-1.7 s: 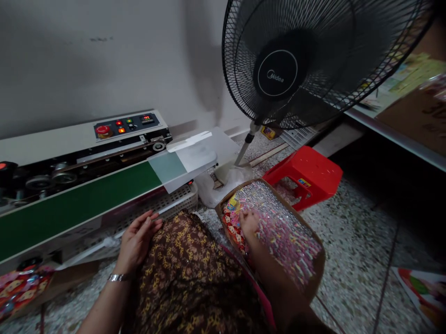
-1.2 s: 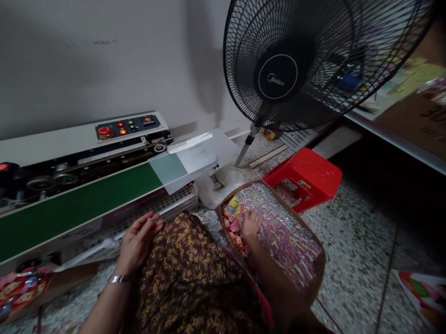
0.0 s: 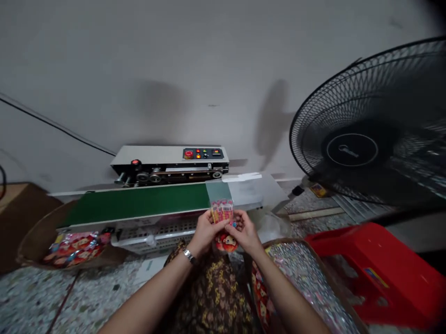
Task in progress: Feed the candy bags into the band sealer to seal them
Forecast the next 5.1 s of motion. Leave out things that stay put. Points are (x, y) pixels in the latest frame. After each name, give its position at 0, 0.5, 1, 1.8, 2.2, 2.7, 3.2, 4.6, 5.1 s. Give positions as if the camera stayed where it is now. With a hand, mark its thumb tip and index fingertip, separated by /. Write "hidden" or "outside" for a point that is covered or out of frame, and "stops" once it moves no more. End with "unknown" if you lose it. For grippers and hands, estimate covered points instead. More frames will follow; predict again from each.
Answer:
bunch of red cartoon candy bags: (224, 225) (205, 210) (195, 209) (197, 205) (196, 206) (216, 195) (217, 193) hidden hidden
red cartoon candy bag: hidden (224, 204) (225, 191) (166, 194) (166, 194) (166, 194) hidden hidden hidden
red cartoon candy bag: hidden hidden hidden hidden (220, 190) (176, 192) (176, 192) hidden hidden
left hand: (228, 221)/(224, 211) (203, 202)/(201, 198) (195, 202)/(192, 198) (194, 195)/(196, 196) (194, 196)/(195, 197) (200, 194)/(200, 191) (199, 205)/(200, 203) (209, 239)/(207, 233) (209, 240)/(207, 234)
right hand: (229, 226)/(234, 213) (226, 197)/(228, 194) (227, 184)/(231, 180) unknown

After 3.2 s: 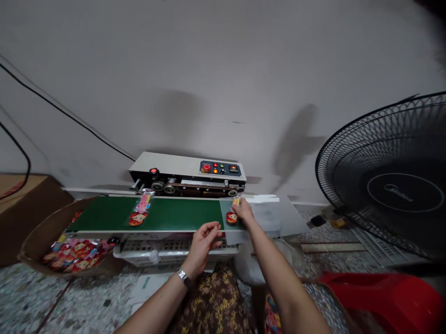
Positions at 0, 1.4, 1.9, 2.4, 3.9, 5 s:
bunch of red and yellow candy bags: hidden hidden hidden hidden (233, 237) (226, 227)
left hand: (219, 228)/(219, 225) (224, 269)/(220, 259) (224, 270)/(221, 261) (224, 270)/(221, 261) (241, 235)/(235, 226) (231, 225)/(231, 219)

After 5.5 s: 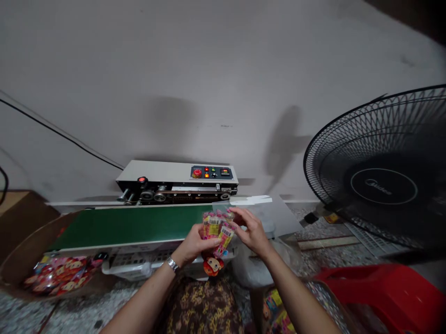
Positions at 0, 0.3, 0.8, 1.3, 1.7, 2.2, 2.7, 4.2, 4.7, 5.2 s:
bunch of red and yellow candy bags: (216, 241) (217, 244) (206, 239) (201, 239) (204, 228) (201, 231) (204, 228) (203, 232) (203, 235) (203, 239)
red and yellow candy bag: hidden hidden (237, 215) (232, 213) (198, 216) (143, 220) (143, 220) hidden hidden hidden
red and pink candy bag: hidden hidden hidden hidden hidden hidden (210, 221) (156, 218) (156, 218) hidden
red and yellow candy bag: hidden hidden hidden hidden hidden hidden hidden hidden (217, 217) (164, 220)
left hand: (221, 242)/(223, 231) (221, 244)/(224, 235) (211, 235)/(211, 228) (206, 235)/(205, 229) (208, 223)/(205, 217) (206, 225)/(202, 220) (206, 221)/(205, 217) (203, 220)/(202, 217) (206, 223)/(206, 219) (209, 228)/(212, 226)
right hand: (234, 224)/(229, 210) (234, 223)/(229, 213) (240, 213)/(241, 210) (234, 208)/(236, 205) (212, 225)/(212, 221) (236, 206)/(238, 206) (217, 212)/(215, 211) unknown

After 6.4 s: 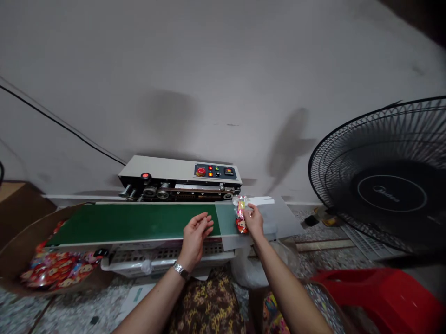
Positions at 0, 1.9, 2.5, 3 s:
left hand: (208, 219)/(207, 215) (219, 273)/(215, 263) stops
right hand: (243, 210)/(246, 206) outside (297, 318)/(299, 305) (296, 328)/(294, 308)

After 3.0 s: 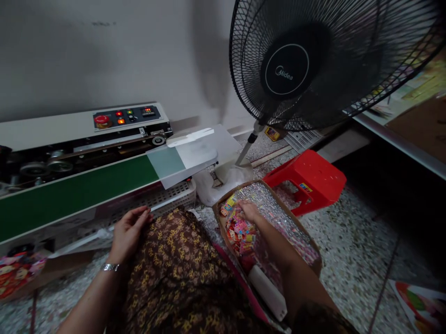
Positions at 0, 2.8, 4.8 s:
bunch of colourful cartoon candy bags: (238, 217) (114, 211) (116, 201)
left hand: (150, 213)/(147, 209) (75, 216)/(89, 203) (109, 191)/(110, 187)
right hand: (240, 215)/(239, 205) (129, 203)/(136, 183) (174, 147)/(179, 148)

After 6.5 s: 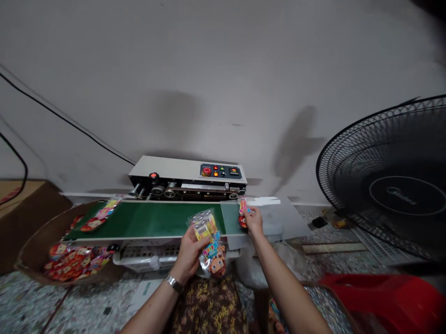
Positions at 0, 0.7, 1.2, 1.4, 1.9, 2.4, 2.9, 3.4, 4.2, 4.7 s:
bunch of colourful cartoon candy bags: (209, 243) (213, 240) (213, 242) (209, 242) (211, 240) (207, 242) (208, 239) (214, 242) (211, 238) (217, 236)
red and pink candy bag: (243, 213) (195, 212) (195, 212) (195, 212) hidden hidden hidden hidden hidden hidden
blue and yellow candy bag: hidden hidden (226, 222) (241, 214) (231, 213) (182, 214) (182, 214) hidden hidden hidden
blue and yellow candy bag: hidden hidden hidden hidden hidden (242, 216) (233, 213) (187, 214) (187, 214) hidden
blue and yellow candy bag: hidden hidden hidden hidden hidden hidden hidden (220, 223) (233, 212) (185, 214)
left hand: (211, 238)/(206, 223) (215, 234)/(208, 219) (216, 235)/(210, 220) (213, 236)/(207, 221) (213, 234)/(206, 219) (212, 234)/(205, 221) (211, 232)/(206, 223) (216, 231)/(212, 221) (212, 229)/(207, 220) (216, 229)/(213, 220)
right hand: (243, 208)/(247, 208) (224, 220)/(223, 222) (233, 214)/(231, 215) (248, 206)/(246, 208) (238, 203)/(238, 201) (247, 207)/(246, 208) (240, 203)/(241, 201) (229, 213)/(227, 214) (237, 203)/(237, 200) (224, 218)/(222, 217)

